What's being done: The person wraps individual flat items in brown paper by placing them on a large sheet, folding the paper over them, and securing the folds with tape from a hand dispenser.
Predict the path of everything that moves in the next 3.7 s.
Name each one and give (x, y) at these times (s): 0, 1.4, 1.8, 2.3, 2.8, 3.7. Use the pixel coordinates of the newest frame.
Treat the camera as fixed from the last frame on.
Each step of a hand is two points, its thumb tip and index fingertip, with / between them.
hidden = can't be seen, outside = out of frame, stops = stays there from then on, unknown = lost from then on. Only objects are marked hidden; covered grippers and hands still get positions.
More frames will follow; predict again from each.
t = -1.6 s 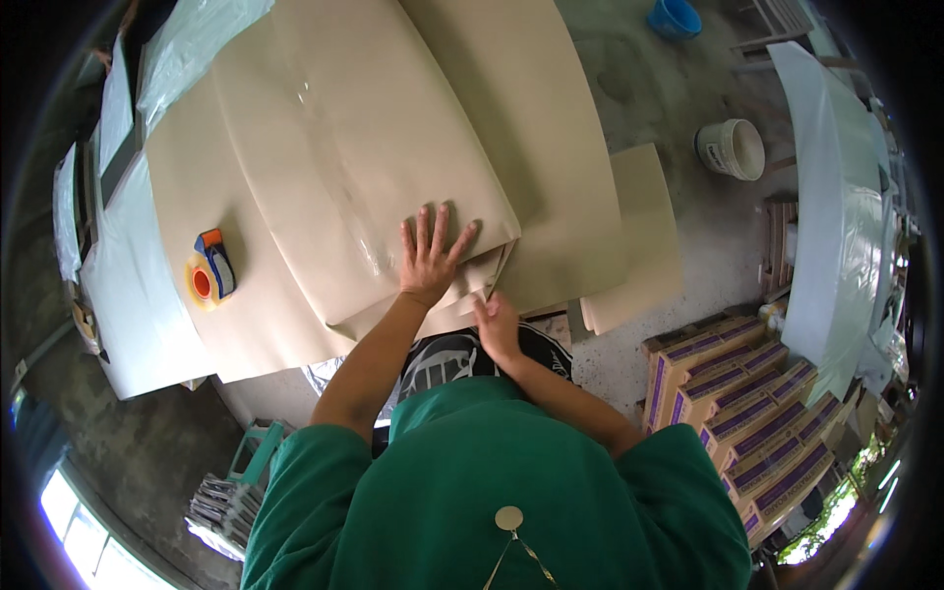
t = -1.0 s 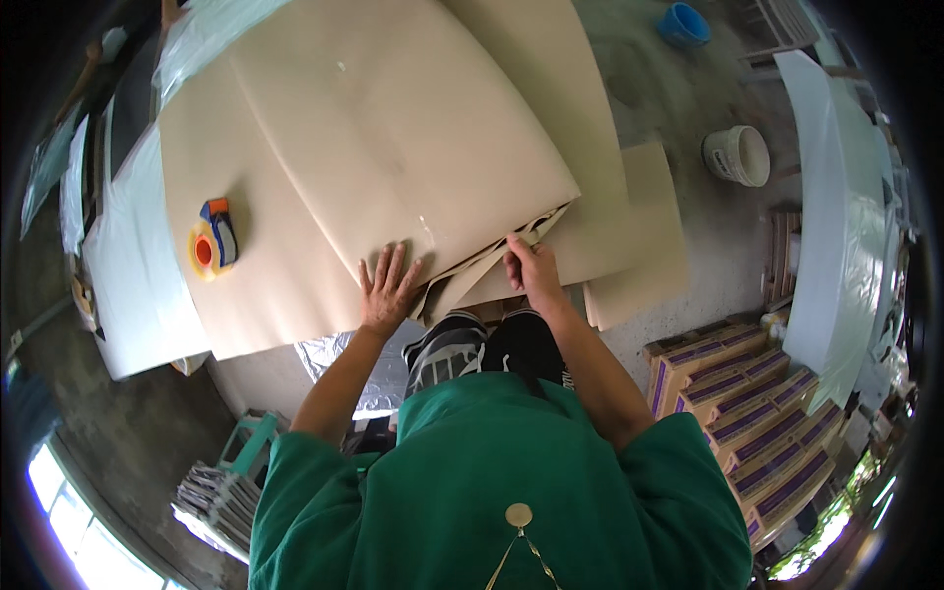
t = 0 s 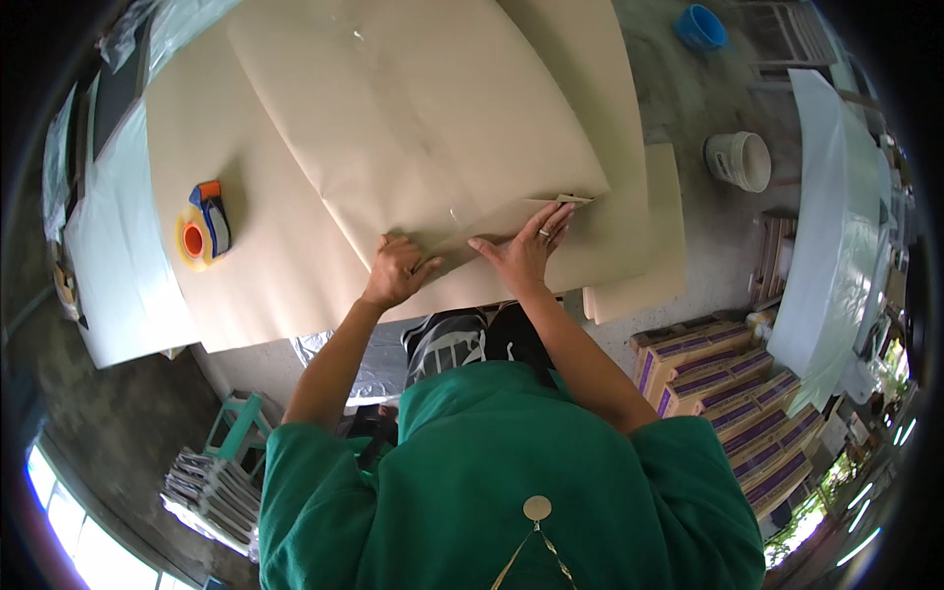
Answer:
flat package wrapped in brown paper: (413, 125) (689, 216) (689, 216) (689, 216) (689, 216) (632, 92)
orange and blue tape dispenser: (204, 227) (597, 162) (559, 173) (341, 315) (248, 275) hidden
left hand: (434, 265)/(417, 271) (602, 168)/(599, 112) (582, 175)/(572, 140) (364, 313)/(359, 281) (266, 263)/(243, 264) (451, 36)/(456, 30)
right hand: (474, 241)/(558, 201) (459, 228)/(542, 181) (463, 236)/(541, 185) (473, 233)/(545, 181) (523, 165)/(570, 139) (349, 232)/(354, 232)

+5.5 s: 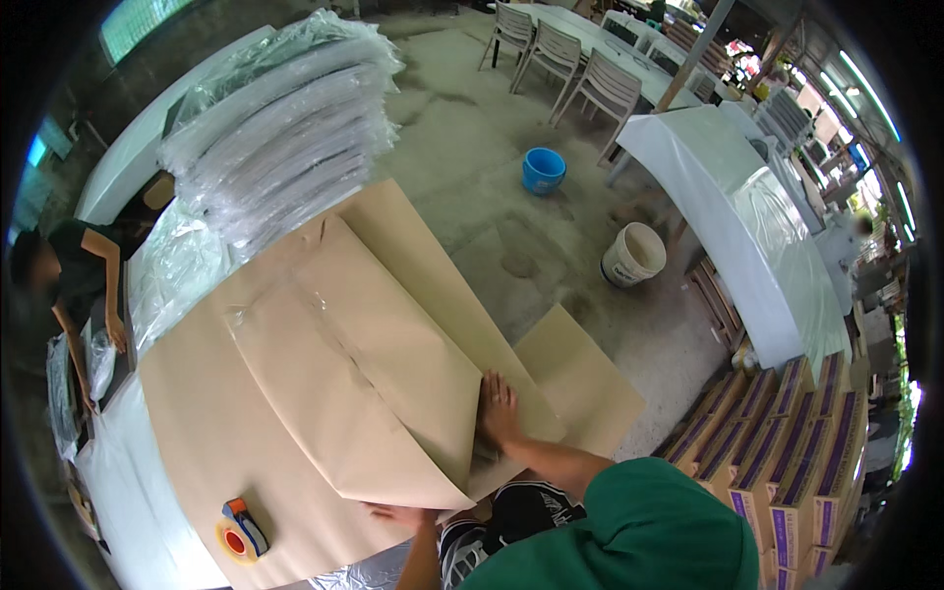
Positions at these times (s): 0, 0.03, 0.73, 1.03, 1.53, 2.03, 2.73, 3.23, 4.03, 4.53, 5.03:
flat package wrapped in brown paper: (354, 361) (340, 364) (372, 367) (352, 365) (355, 355) (348, 354) (373, 372) (372, 362) (377, 351) (384, 354) (406, 356)
orange and blue tape dispenser: (240, 532) (240, 532) (240, 532) (240, 532) (240, 532) (240, 532) (240, 532) (240, 532) (240, 532) (232, 524) (404, 341)
left hand: (409, 487)/(373, 490) (423, 487)/(387, 487) (470, 515)/(470, 514) (365, 453)/(330, 435) (390, 479)/(364, 448) (430, 429)/(439, 404) (404, 464)/(402, 435) (439, 449)/(420, 435) (399, 439)/(399, 440) (240, 524)/(215, 515) (403, 359)/(390, 306)
right hand: (476, 416)/(478, 385) (472, 426)/(470, 396) (497, 541)/(508, 545) (406, 429)/(390, 391) (471, 416)/(422, 386) (468, 412)/(439, 373) (485, 449)/(495, 473) (459, 371)/(455, 398) (435, 415)/(476, 351) (429, 414)/(444, 349) (427, 411)/(468, 344)

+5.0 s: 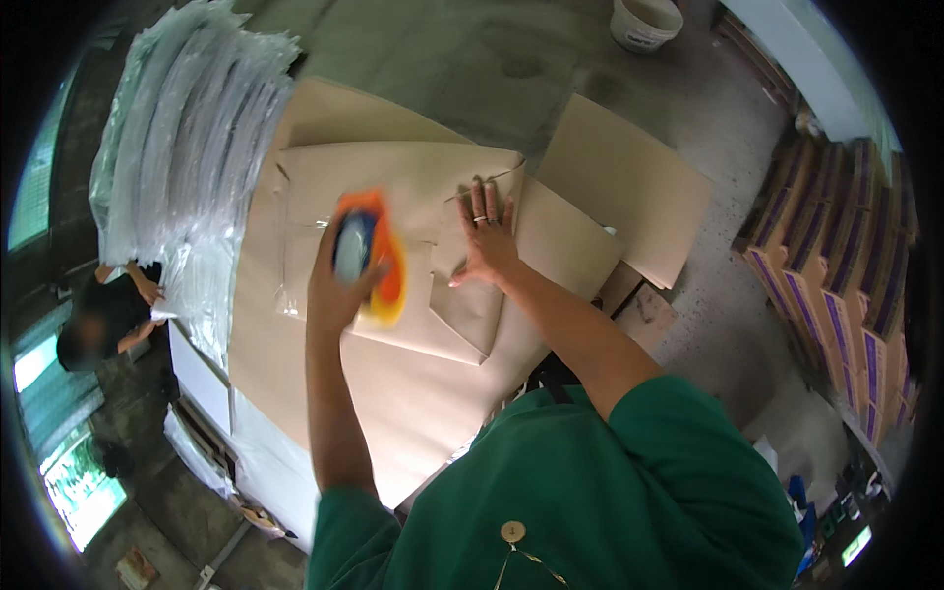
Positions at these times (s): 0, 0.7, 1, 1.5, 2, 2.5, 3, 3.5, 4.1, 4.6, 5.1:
flat package wrapped in brown paper: (413, 236) (385, 243) (386, 236) (401, 241) (390, 262) (540, 533) (450, 431) (613, 183) (608, 163) (605, 178) (608, 182)
orange and blue tape dispenser: (369, 255) (395, 386) (397, 374) (345, 422) (358, 421) stops
left hand: (386, 266)/(348, 218) (414, 376)/(398, 356) (415, 364)/(407, 353) (362, 430)/(334, 423) (389, 369)/(379, 360) outside/(384, 564) (401, 538)/(361, 507) (626, 366)/(609, 352) (597, 216)/(584, 231) (625, 259)/(615, 262) (628, 260)/(620, 257)
right hand: (458, 282)/(464, 194) (453, 284)/(462, 197) (442, 283)/(446, 199) (427, 254)/(449, 192) (460, 189)/(497, 174) (716, 507)/(633, 408) (603, 306)/(559, 252) (755, 122)/(721, 101) (642, 110)/(646, 109) (660, 137)/(655, 152) (665, 131)/(656, 150)

